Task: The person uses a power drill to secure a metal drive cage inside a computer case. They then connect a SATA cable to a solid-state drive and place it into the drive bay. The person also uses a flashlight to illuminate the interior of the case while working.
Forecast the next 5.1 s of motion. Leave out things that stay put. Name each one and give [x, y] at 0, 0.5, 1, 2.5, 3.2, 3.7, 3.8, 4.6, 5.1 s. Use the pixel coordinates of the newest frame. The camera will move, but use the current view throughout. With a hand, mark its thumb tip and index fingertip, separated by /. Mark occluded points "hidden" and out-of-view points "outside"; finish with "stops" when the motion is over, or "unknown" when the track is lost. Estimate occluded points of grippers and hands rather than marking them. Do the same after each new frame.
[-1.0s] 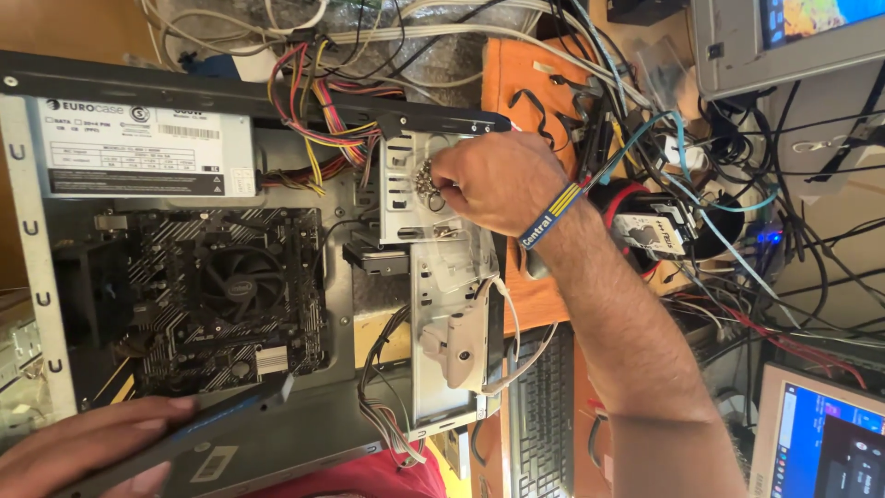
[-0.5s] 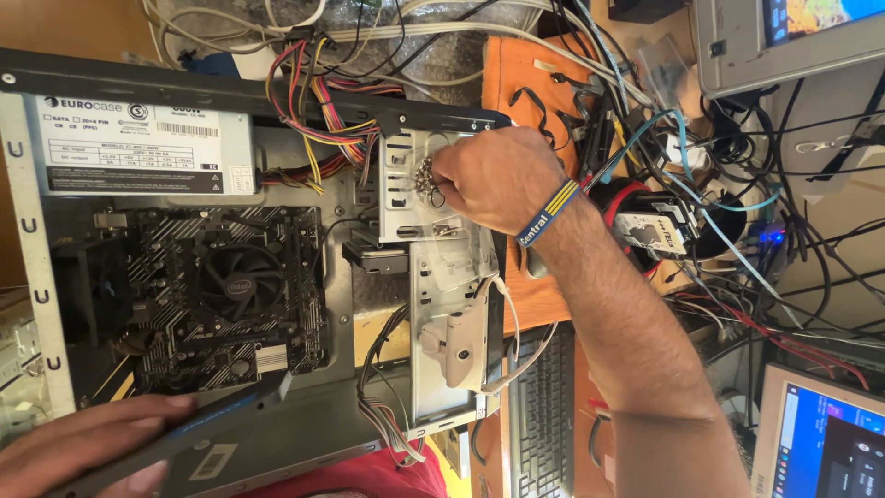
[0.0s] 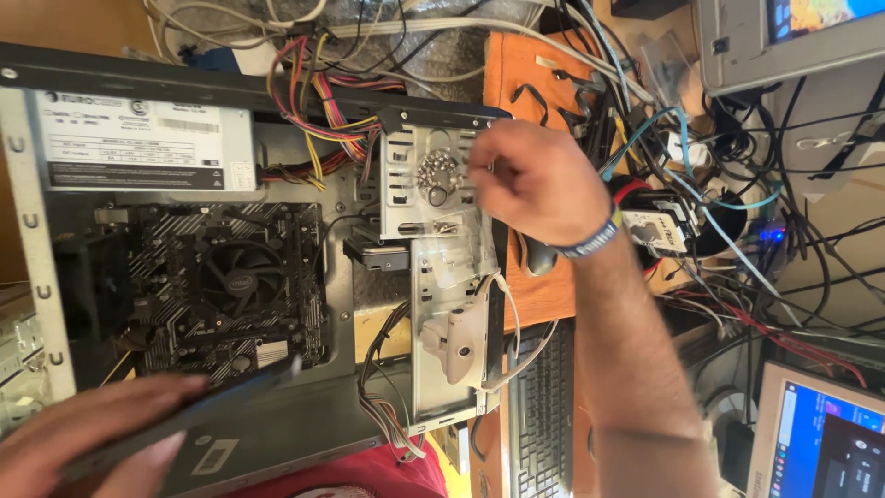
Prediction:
black Crucial solid-state drive: [194, 412] [381, 396] outside outside outside outside outside outside outside
small silver screw: [491, 166] [520, 351] [539, 481] hidden hidden hidden hidden hidden hidden
left hand: [189, 446]/[193, 389] [354, 421]/[364, 383] outside outside outside outside outside outside outside
right hand: [476, 177]/[477, 182] [523, 354]/[561, 343] outside/[557, 464] outside/[550, 478] outside/[545, 484] outside/[547, 492] outside outside/[525, 497] outside/[518, 497]

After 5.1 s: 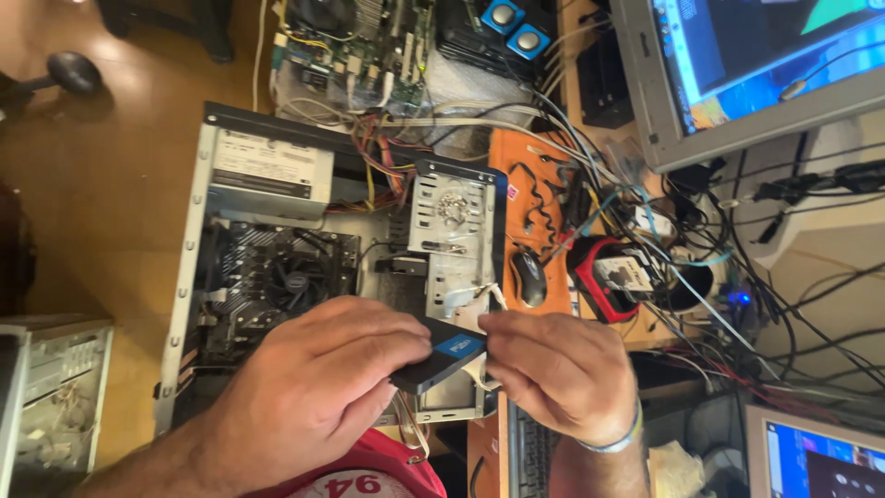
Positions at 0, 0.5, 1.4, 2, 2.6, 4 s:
black Crucial solid-state drive: [434, 354] [422, 350] [397, 359] [395, 356] [401, 341] [281, 166]
left hand: [402, 368]/[423, 351] [419, 360]/[419, 343] [405, 356]/[398, 335] [397, 357]/[398, 325] [400, 342]/[399, 313] [266, 175]/[264, 159]
right hand: [490, 367]/[493, 344] [479, 357]/[487, 337] [453, 381]/[456, 370] [463, 380]/[458, 366] [479, 362]/[468, 353] [482, 376]/[491, 369]

